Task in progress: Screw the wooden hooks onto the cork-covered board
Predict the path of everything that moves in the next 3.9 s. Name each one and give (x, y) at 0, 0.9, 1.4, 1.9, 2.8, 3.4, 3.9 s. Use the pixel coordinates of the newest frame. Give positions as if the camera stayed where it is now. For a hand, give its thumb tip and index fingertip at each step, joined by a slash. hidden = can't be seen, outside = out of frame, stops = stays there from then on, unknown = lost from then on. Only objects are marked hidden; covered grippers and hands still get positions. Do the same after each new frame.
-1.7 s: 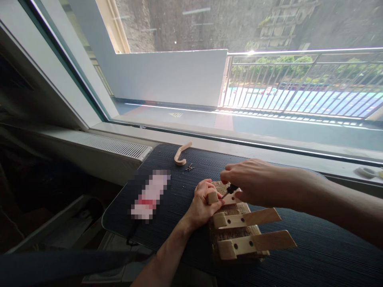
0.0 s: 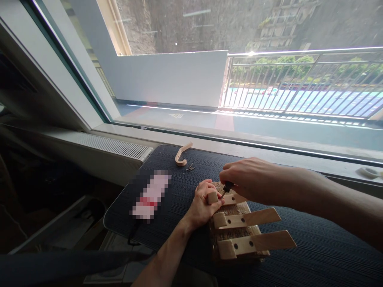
right hand: (240, 186)/(234, 192) (235, 183)/(243, 191) (231, 193)/(237, 198) (231, 188)/(236, 195) (238, 187)/(236, 194) (235, 193)/(234, 197) (233, 193)/(233, 201)

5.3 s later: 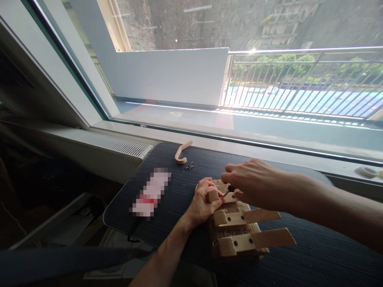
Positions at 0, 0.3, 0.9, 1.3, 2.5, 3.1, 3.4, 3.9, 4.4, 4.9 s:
black-handled screwdriver: (231, 189) (228, 191) (231, 188) (232, 183) (227, 194) (256, 174) (254, 181) (250, 182) stops
curved wooden hook: (228, 198) (228, 198) (228, 196) (229, 196) (220, 194) (207, 172) (207, 173) (214, 174) stops
left hand: (223, 199)/(222, 199) (223, 200)/(223, 199) (223, 200)/(223, 198) (224, 203)/(222, 197) (224, 206)/(223, 193) (202, 178)/(197, 171) (199, 179)/(194, 163) (217, 200)/(226, 202) (217, 200)/(225, 203) (225, 200)/(226, 201)
right hand: (237, 188)/(235, 191) (237, 188)/(237, 196) (236, 185)/(239, 192) (239, 182)/(243, 189) (230, 196)/(228, 198) (249, 177)/(247, 180) (249, 182)/(248, 182) stops

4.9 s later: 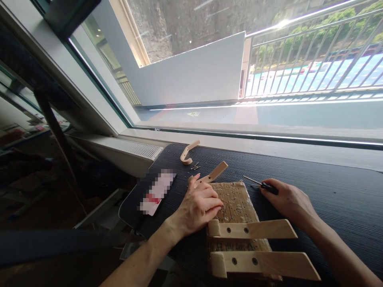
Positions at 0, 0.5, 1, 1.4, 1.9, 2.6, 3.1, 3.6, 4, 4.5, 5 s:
black-handled screwdriver: (263, 185) (260, 185) (261, 185) (262, 184) (264, 183) (266, 183) (267, 183) (231, 213) (213, 212) (215, 215) (216, 211)
curved wooden hook: (210, 177) (210, 177) (210, 177) (208, 179) (202, 173) (223, 195) (231, 207) (220, 208) (210, 206) stops
small metal screw: (255, 187) (254, 187) (255, 186) hidden hidden hidden (257, 184) (222, 207) (211, 207) stops
left hand: (221, 207)/(225, 208) (226, 207)/(221, 209) (194, 182)/(194, 190) (196, 190)/(190, 169) (192, 178)/(188, 172) (206, 199)/(204, 191) (208, 215)/(210, 200) (211, 216)/(211, 196) (213, 216)/(211, 201) (215, 217)/(213, 204) (216, 216)/(215, 206)
right hand: (263, 188)/(263, 184) (261, 188)/(262, 184) (262, 188)/(262, 185) (262, 188)/(262, 184) (262, 186)/(262, 185) (262, 186)/(263, 186) (263, 185)/(264, 185) (236, 208)/(233, 211) (215, 208)/(217, 211) (215, 208)/(215, 214) (220, 210)/(213, 210)

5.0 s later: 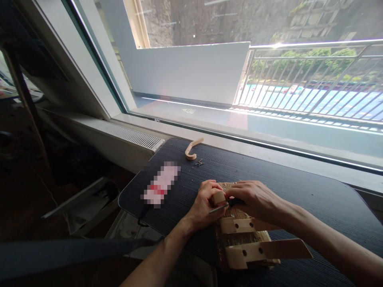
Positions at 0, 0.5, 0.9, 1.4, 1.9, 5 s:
black-handled screwdriver: (229, 203) (261, 181) (258, 187) (260, 189) (258, 189) (268, 184)
curved wooden hook: (221, 199) (239, 197) (238, 199) (240, 201) (240, 201) (244, 199)
left hand: (229, 207)/(227, 199) (224, 202)/(226, 191) (227, 199)/(228, 196) (231, 200)/(230, 201) (233, 201)/(230, 201) (230, 198)/(229, 201)
right hand: (232, 202)/(226, 202) (262, 186)/(255, 182) (259, 193)/(262, 200) (261, 195)/(264, 202) (259, 194)/(265, 203) (265, 188)/(257, 182)

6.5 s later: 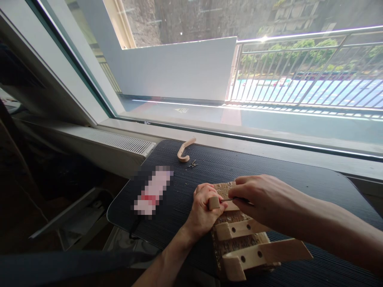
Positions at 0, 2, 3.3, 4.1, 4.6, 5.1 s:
black-handled screwdriver: (236, 199) (237, 203) (238, 203) (233, 201) (239, 195) (264, 186)
curved wooden hook: (229, 206) (231, 207) (230, 207) (230, 207) (233, 205) (245, 206)
left hand: (225, 204)/(223, 204) (228, 210)/(228, 207) (227, 212)/(228, 206) (225, 211)/(227, 205) (225, 208)/(226, 204) (227, 206)/(229, 205)
right hand: (236, 200)/(240, 210) (240, 203)/(247, 212) (239, 204)/(246, 215) (237, 201)/(243, 210) (244, 197)/(246, 206) (266, 190)/(257, 184)

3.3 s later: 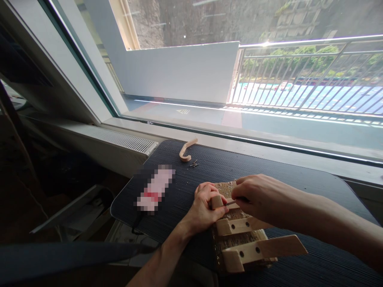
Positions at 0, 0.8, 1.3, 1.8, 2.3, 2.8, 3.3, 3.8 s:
black-handled screwdriver: (238, 200) (234, 198) (239, 192) (263, 185) (254, 181) (249, 186) (268, 182) (262, 168)
curved wooden hook: (230, 204) (230, 204) (233, 202) (244, 204) (243, 201) (236, 193) (236, 193) (236, 189)
left hand: (227, 209)/(228, 204) (225, 208)/(227, 202) (225, 205)/(226, 202) (227, 203)/(229, 203) (227, 201)/(229, 201) (223, 193)/(223, 193) (224, 192)/(223, 191) (223, 181)/(221, 179)
right hand: (239, 201)/(245, 211) (237, 198)/(243, 207) (244, 193)/(246, 203) (264, 187)/(256, 182) (261, 182)/(252, 182) (255, 189)/(247, 185) (271, 187)/(263, 179) (258, 173)/(252, 171)

